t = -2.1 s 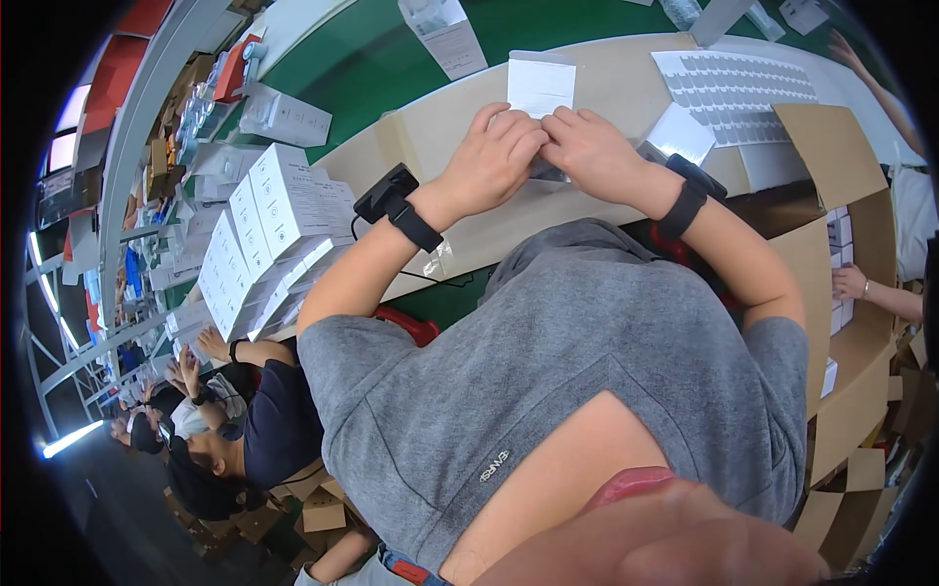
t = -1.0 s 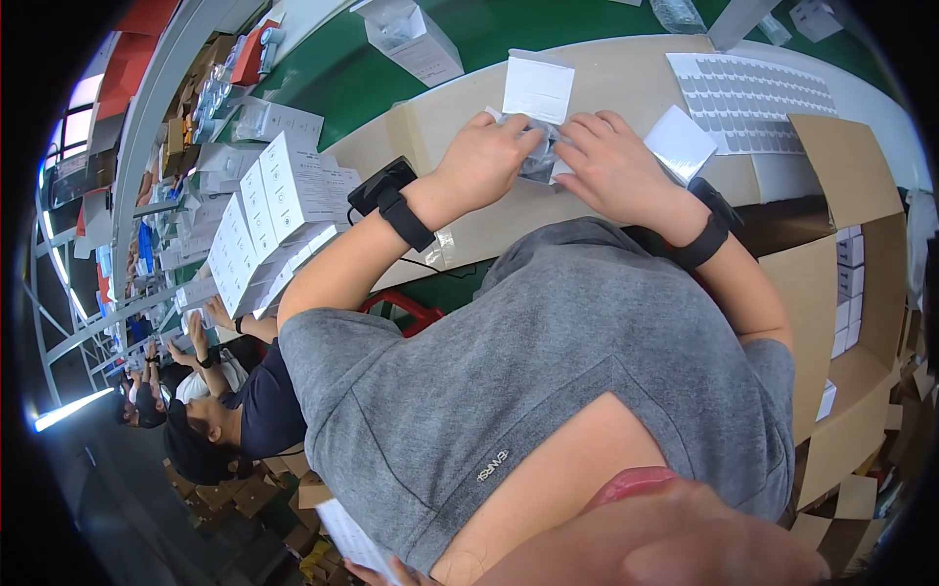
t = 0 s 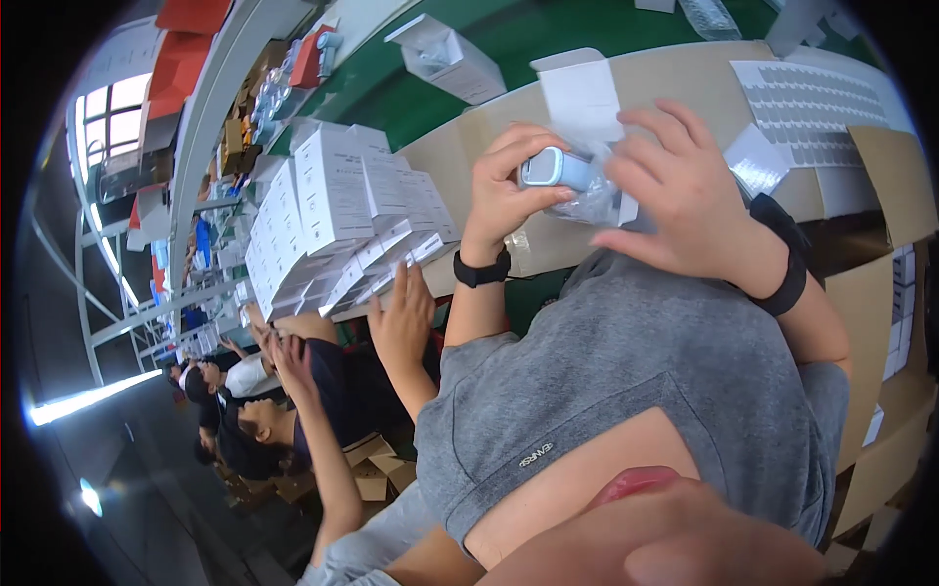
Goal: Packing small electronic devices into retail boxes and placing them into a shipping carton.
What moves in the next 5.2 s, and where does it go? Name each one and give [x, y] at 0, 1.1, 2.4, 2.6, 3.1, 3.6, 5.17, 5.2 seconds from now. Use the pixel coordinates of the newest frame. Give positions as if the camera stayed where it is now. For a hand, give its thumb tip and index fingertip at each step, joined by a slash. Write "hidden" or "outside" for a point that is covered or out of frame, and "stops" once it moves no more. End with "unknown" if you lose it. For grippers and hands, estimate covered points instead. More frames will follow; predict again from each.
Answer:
white retail box: [594, 168] [572, 154] [460, 26] stops
light blue device in bubble wrap: [560, 171] [582, 140] [532, 33] stops
white retail box: [754, 164] hidden [732, 166] [735, 170] [682, 192] [677, 224] [709, 136] [710, 137]
left hand: [577, 199]/[563, 153] [628, 156]/[600, 94] [640, 144]/[619, 109] [714, 201]/[703, 122] [654, 220]/[678, 111] [669, 248]/[710, 169] [700, 139]/[689, 132] [703, 143]/[693, 137]
right hand: [620, 232]/[608, 163] [576, 95]/[562, 40] [771, 210]/[754, 130] [750, 205]/[758, 127] [708, 195]/[704, 112] [724, 251]/[702, 188] [745, 196]/[743, 174] [744, 191]/[741, 169]

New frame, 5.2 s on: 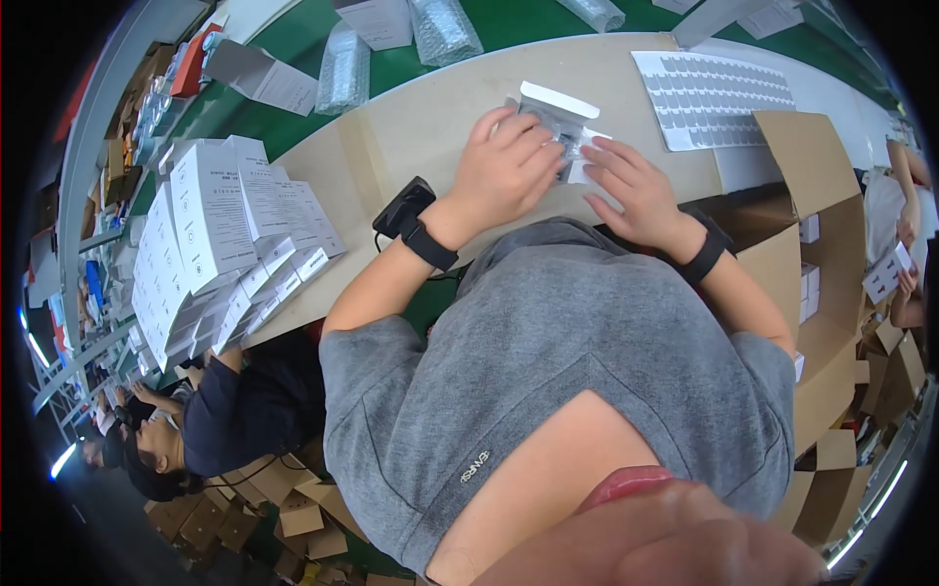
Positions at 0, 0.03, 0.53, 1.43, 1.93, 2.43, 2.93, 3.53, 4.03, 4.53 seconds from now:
white retail box: [558, 139] [559, 140] [548, 149] [521, 164] [470, 173] [502, 152] [497, 156] [547, 164] [469, 97] outside
light blue device in bubble wrap: [562, 144] [562, 144] [552, 154] [519, 146] [443, 158] [472, 110] [480, 71] outside outside [521, 5]
left hand: [544, 146]/[534, 138] [549, 148]/[539, 142] [544, 177]/[532, 171] [515, 168]/[520, 129] [458, 189]/[442, 138] [436, 131]/[376, 73] [479, 107]/[465, 74] [546, 172]/[533, 125] [417, 95]/[439, 92] outside
right hand: [601, 193]/[597, 173] [600, 188]/[595, 168] [582, 173]/[591, 169] [544, 144]/[570, 145] [504, 161]/[517, 141] [486, 146]/[482, 96] [497, 65]/[496, 34] unknown

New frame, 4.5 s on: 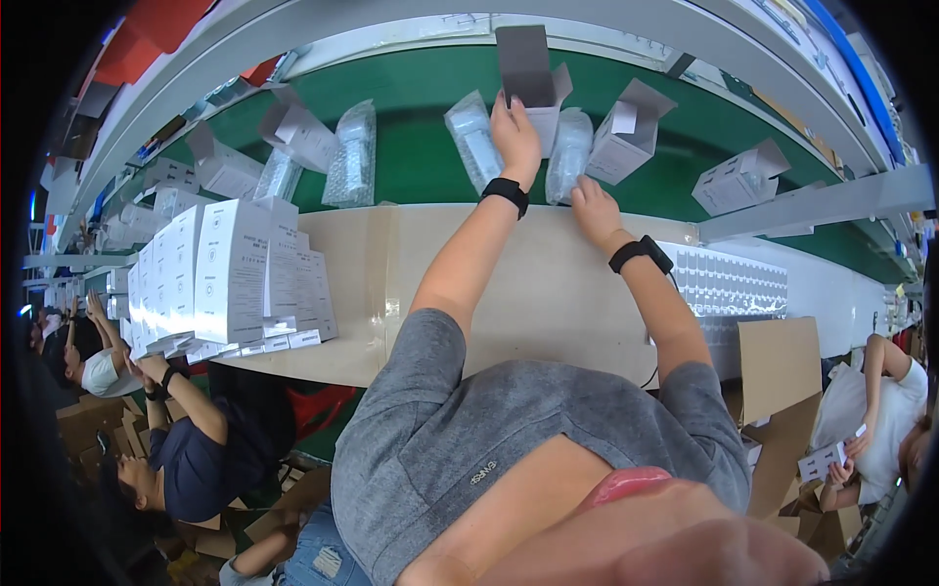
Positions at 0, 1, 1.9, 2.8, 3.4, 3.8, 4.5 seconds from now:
white retail box: [536, 111] [548, 150] stops
white retail box: hidden hidden [708, 511] [743, 402] [644, 408] [662, 390] [662, 340]
left hand: [518, 98]/[509, 93] [560, 337]/[561, 337] [665, 418]/[668, 408] [717, 434]/[756, 364] [619, 437]/[660, 362] [637, 418]/[664, 337] [643, 315]/[630, 294]
right hand: [582, 201]/[579, 186] [849, 522]/[841, 515] [727, 501]/[741, 496] [778, 424]/[786, 381] [686, 424]/[665, 378] [710, 415]/[703, 368] [693, 368]/[688, 355]

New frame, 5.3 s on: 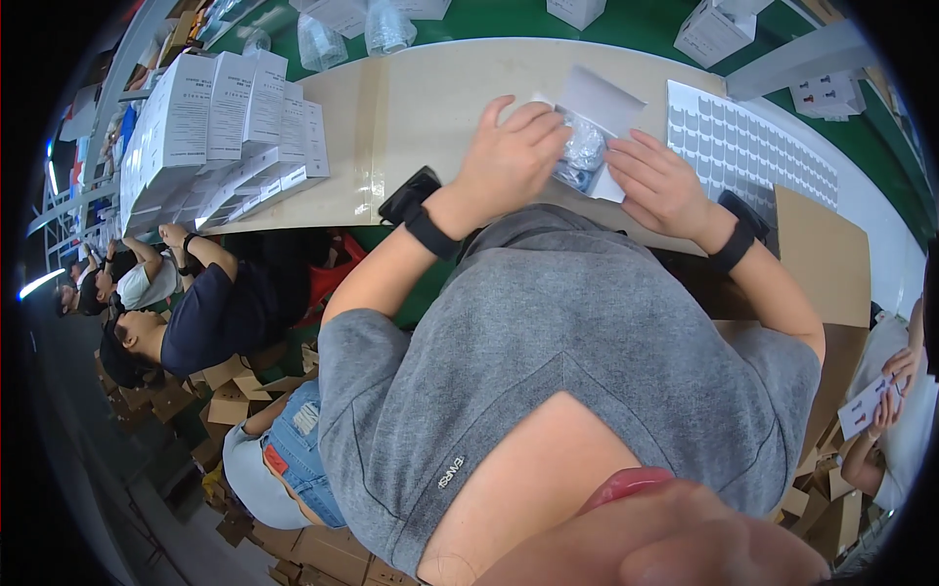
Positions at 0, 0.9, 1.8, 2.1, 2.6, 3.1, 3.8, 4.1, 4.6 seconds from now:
white retail box: [590, 144] [585, 140] [583, 132] [574, 135] [569, 142] [547, 140] [536, 89] [616, 21] outside
light blue device in bubble wrap: [581, 151] [579, 144] [577, 158] [572, 155] [575, 161] [526, 140] [510, 85] outside outside
left hand: [564, 163]/[571, 141] [561, 158]/[563, 143] [567, 153]/[583, 136] [558, 158]/[568, 142] [552, 165]/[564, 142] [518, 181]/[525, 140] [528, 123]/[501, 70] [514, 57]/[479, 3] [506, 121]/[512, 102]
right hand: [630, 193]/[623, 175] [629, 153]/[623, 147] [611, 155]/[599, 144] [607, 160]/[599, 148] [597, 170]/[597, 163] [590, 169]/[587, 156] [555, 152]/[567, 57] [598, 55]/[627, 6] [624, 46]/[641, 29]

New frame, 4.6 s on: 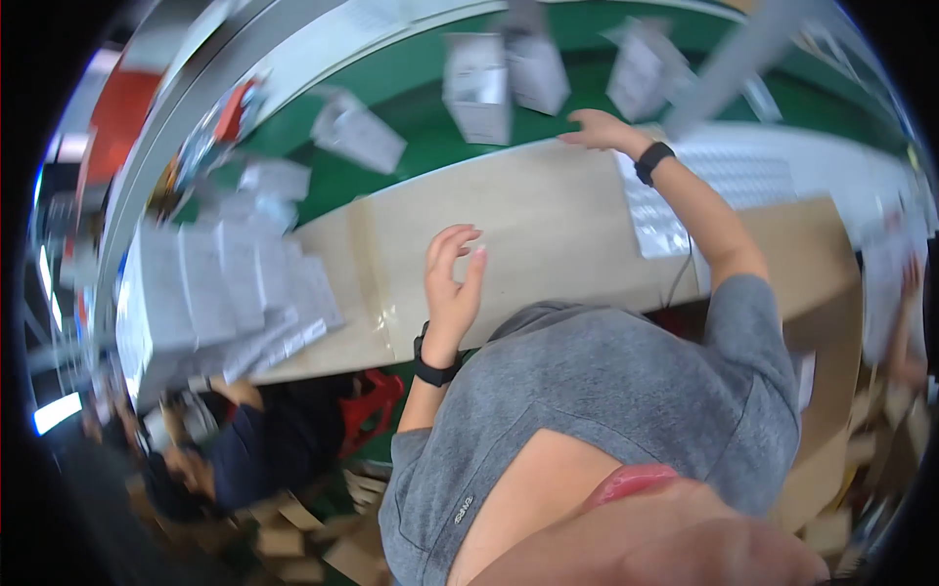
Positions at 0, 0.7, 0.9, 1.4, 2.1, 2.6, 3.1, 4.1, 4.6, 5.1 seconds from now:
white retail box: hidden hidden hidden [786, 392] [601, 300] [506, 368] [504, 336] [487, 280] [491, 258] [508, 276]
light blue device in bubble wrap: hidden hidden hidden hidden hidden hidden hidden hidden [480, 267] [502, 281]
left hand: [488, 253]/[487, 235] [631, 304]/[635, 293] [653, 307]/[654, 293] [666, 313]/[661, 295] [596, 343]/[597, 234] [493, 401]/[494, 306] [490, 371]/[512, 272] [492, 289]/[473, 246] [463, 240]/[467, 252] [478, 268]/[474, 261]
right hand: [558, 137]/[566, 111] [817, 432]/[825, 418] [775, 398]/[787, 386] [801, 377]/[823, 369] [674, 287]/[669, 234] [568, 397]/[526, 349] [568, 344]/[558, 308] [464, 234]/[428, 226] [496, 289]/[482, 273] [553, 308]/[549, 293]

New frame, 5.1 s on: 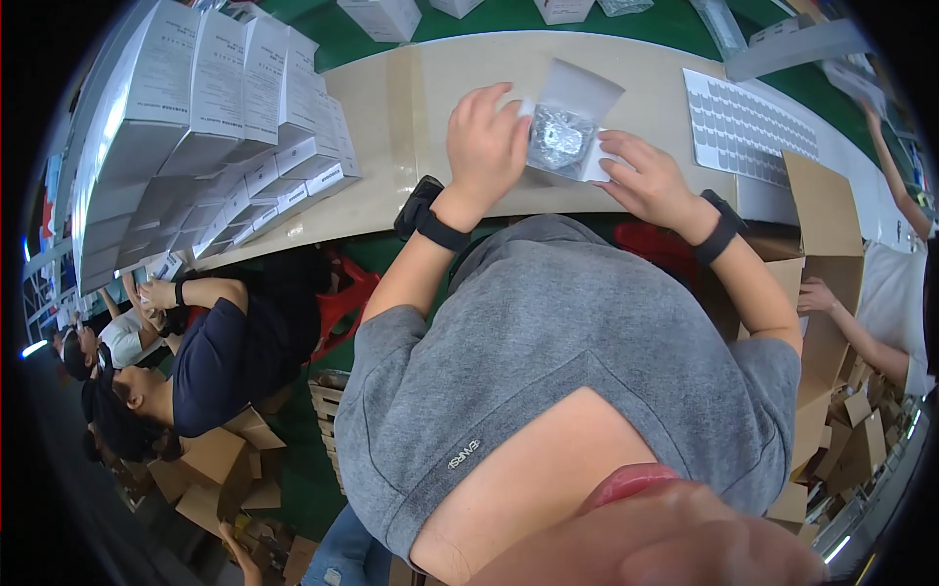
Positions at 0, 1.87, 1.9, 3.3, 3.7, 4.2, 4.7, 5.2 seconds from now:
white retail box: [565, 138] [547, 92] [549, 88] hidden hidden hidden hidden hidden
light blue device in bubble wrap: [559, 141] [518, 93] [524, 90] hidden hidden hidden hidden hidden
white retail box: hidden hidden hidden [149, 132] [394, 49] [560, 137] [572, 170] [549, 175]
left hand: [534, 122]/[527, 116] [536, 125]/[530, 81] [543, 121]/[534, 76] [182, 145]/[97, 132] [401, 79]/[325, 37] [576, 162]/[537, 80] [589, 197]/[566, 123] [573, 188]/[575, 123]
right hand: [606, 182]/[609, 163] [593, 151]/[591, 54] [591, 135]/[602, 33] [371, 80]/outside [414, 100]/outside [616, 119]/[573, 77] [640, 141]/[608, 110] [623, 153]/[595, 111]

